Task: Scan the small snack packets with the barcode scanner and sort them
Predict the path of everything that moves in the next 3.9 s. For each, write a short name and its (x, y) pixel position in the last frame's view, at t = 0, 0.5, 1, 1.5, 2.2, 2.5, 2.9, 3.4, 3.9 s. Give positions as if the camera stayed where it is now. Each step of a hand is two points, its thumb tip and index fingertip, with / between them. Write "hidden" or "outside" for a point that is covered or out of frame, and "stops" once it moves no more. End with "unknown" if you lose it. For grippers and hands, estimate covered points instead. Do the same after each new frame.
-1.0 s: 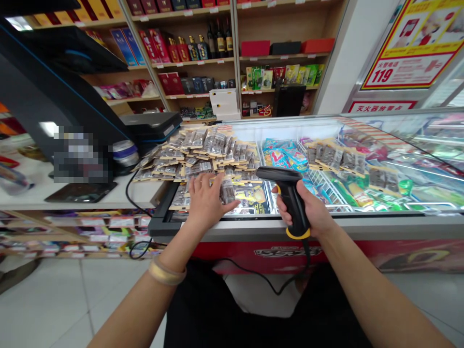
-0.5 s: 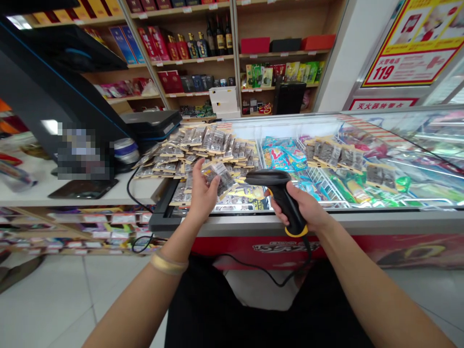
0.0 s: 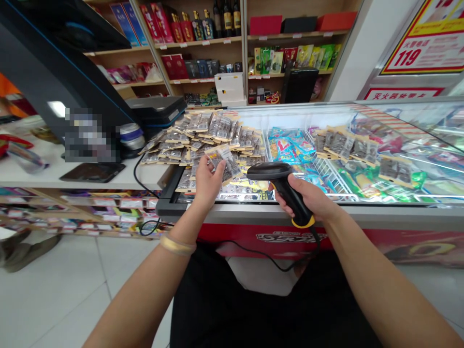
black and yellow barcode scanner: (284, 187) (286, 183) (403, 157) (412, 158) (382, 158) (320, 168) (275, 177) stops
small clear snack packet with tan edges: (223, 162) (225, 163) (319, 132) (344, 136) (357, 166) (363, 179) stops
left hand: (224, 161)/(219, 157) (226, 161)/(220, 158) (317, 132)/(304, 115) (346, 142)/(341, 131) (308, 144)/(303, 131) (224, 156)/(220, 146) (196, 162)/(183, 151) (205, 168)/(186, 157) unknown
right hand: (288, 175)/(266, 188) (289, 172)/(268, 187) (430, 137)/(378, 152) (449, 136)/(391, 150) (407, 140)/(362, 154) (334, 151)/(306, 167) (280, 160)/(260, 174) (278, 162)/(260, 176) (277, 161)/(257, 177)

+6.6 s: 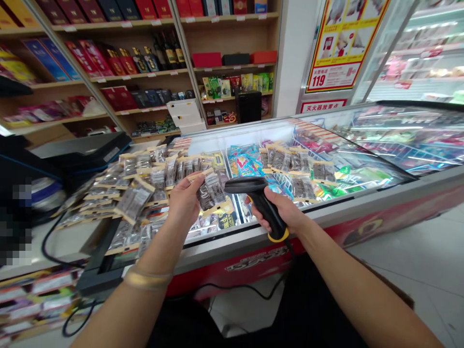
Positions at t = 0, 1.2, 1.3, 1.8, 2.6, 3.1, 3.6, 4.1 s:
black and yellow barcode scanner: (261, 200) (319, 167) (304, 172) (212, 216) (184, 239) (196, 236) (274, 203) (272, 206)
small clear snack packet with tan edges: (210, 190) (281, 176) (281, 176) (281, 176) (281, 176) (281, 176) hidden hidden
small clear snack packet with tan edges: hidden (120, 242) (120, 242) (121, 241) (87, 250) (112, 229) (220, 182) (222, 181)
left hand: (208, 174)/(201, 175) (267, 167)/(256, 151) (241, 174)/(232, 159) (125, 232)/(117, 222) (95, 243)/(92, 240) (117, 222)/(119, 219) (221, 180)/(217, 176) (223, 178)/(219, 173)
right hand: (264, 187)/(248, 204) (330, 151)/(304, 166) (316, 157)/(289, 171) (209, 204)/(204, 217) (178, 230)/(177, 246) (193, 230)/(191, 241) (279, 197)/(265, 208) (272, 200)/(264, 211)

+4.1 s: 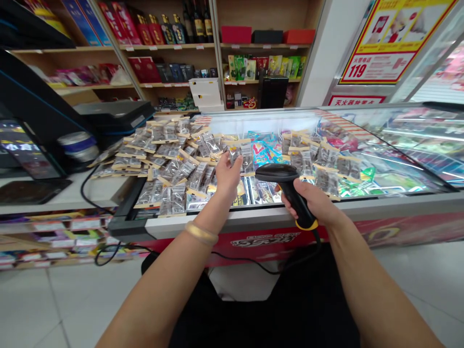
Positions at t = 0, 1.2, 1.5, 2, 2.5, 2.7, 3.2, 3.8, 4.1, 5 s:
black and yellow barcode scanner: (290, 189) (343, 162) (338, 153) (345, 143) (267, 173) (235, 191) (225, 200) (243, 195) (300, 185) (302, 184)
small clear snack packet with tan edges: (241, 158) (293, 149) (304, 147) (303, 142) hidden hidden hidden hidden hidden hidden
small clear snack packet with tan edges: (173, 198) (173, 198) (173, 198) (173, 198) (173, 198) (173, 198) (169, 199) (152, 184) (245, 159) (258, 155)
right hand: (293, 180)/(279, 193) (363, 146)/(332, 159) (353, 134)/(329, 149) (362, 124)/(333, 141) (278, 157)/(254, 172) (240, 178)/(225, 192) (226, 189)/(217, 201) (247, 186)/(234, 198) (309, 178)/(290, 188) (304, 173)/(292, 186)

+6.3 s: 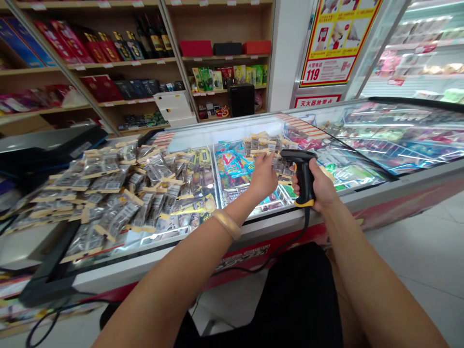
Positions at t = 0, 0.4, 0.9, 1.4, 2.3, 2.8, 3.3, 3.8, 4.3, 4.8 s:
black and yellow barcode scanner: (302, 171) (258, 186) (181, 229) (185, 229) (227, 216) (239, 214) (239, 215) (288, 176) (306, 161) (297, 164)
small clear snack packet with tan edges: hidden hidden (112, 222) (123, 219) (181, 185) (194, 183) (192, 184) (236, 153) hidden hidden
left hand: (272, 173)/(276, 155) (193, 186)/(196, 167) (111, 221)/(110, 210) (133, 222)/(119, 211) (175, 186)/(182, 183) (190, 187)/(195, 183) (188, 186)/(191, 184) (228, 151)/(232, 149) unknown
right hand: (312, 153)/(291, 167) (262, 170)/(249, 186) (171, 223)/(179, 229) (178, 219)/(183, 228) (225, 213)/(225, 218) (238, 211)/(236, 219) (236, 210)/(234, 219) (298, 166)/(277, 176) (321, 145)/(293, 159) (312, 148)/(284, 163)

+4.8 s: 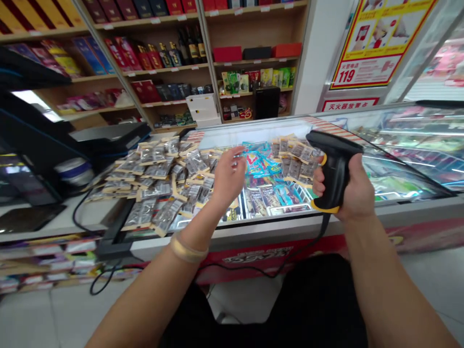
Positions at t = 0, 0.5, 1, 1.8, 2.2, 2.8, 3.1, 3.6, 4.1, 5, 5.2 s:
black and yellow barcode scanner: (335, 165) (229, 211) (227, 213) (249, 208) (245, 210) (253, 206) (308, 180) (340, 174) (338, 175) (225, 213) (226, 213)
small clear snack packet with tan edges: (167, 216) (167, 216) (166, 212) (198, 181) (197, 182) (204, 180) (249, 151) (283, 156) (280, 161) (272, 173) (272, 173)
small clear snack packet with tan edges: hidden hidden hidden hidden hidden hidden (184, 200) (184, 200) (184, 200) (184, 200) (193, 196)
left hand: (243, 159)/(246, 150) (163, 205)/(164, 200) (180, 209)/(166, 208) (199, 174)/(195, 183) (198, 175)/(194, 185) (204, 170)/(198, 179) (244, 142)/(238, 151) (276, 153)/(271, 148) unknown
right hand: (355, 150)/(319, 164) (231, 203)/(221, 211) (228, 206)/(223, 214) (250, 206)/(244, 215) (247, 207)/(241, 219) (258, 200)/(247, 209) (322, 172)/(295, 180) (356, 162)/(326, 172) (356, 160)/(323, 171) (223, 203)/(219, 213) (223, 204)/(220, 214)

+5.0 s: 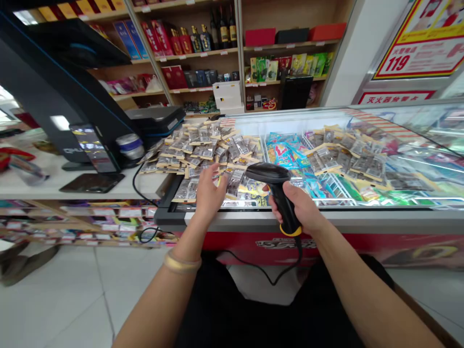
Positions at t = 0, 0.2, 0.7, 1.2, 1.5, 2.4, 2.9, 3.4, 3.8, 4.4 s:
black and yellow barcode scanner: (279, 191) (278, 192) (279, 193) (320, 187) (322, 188) (380, 169) (408, 159) (396, 161) (378, 160) (286, 190)
small clear snack packet with tan edges: (223, 182) (232, 177) (223, 173) (263, 156) (269, 156) (300, 141) (311, 148) (319, 154) stops
left hand: (225, 175)/(220, 166) (237, 183)/(225, 167) (220, 174)/(217, 171) (260, 157)/(263, 155) (267, 156)/(270, 152) (295, 138)/(286, 132) unknown
right hand: (284, 181)/(267, 193) (282, 182)/(266, 194) (284, 185)/(269, 195) (329, 182)/(305, 192) (331, 181)/(309, 194) (409, 158)/(359, 170) (444, 141)/(382, 154) (426, 145)/(373, 157) (404, 144)/(354, 157) (289, 179)/(273, 191)

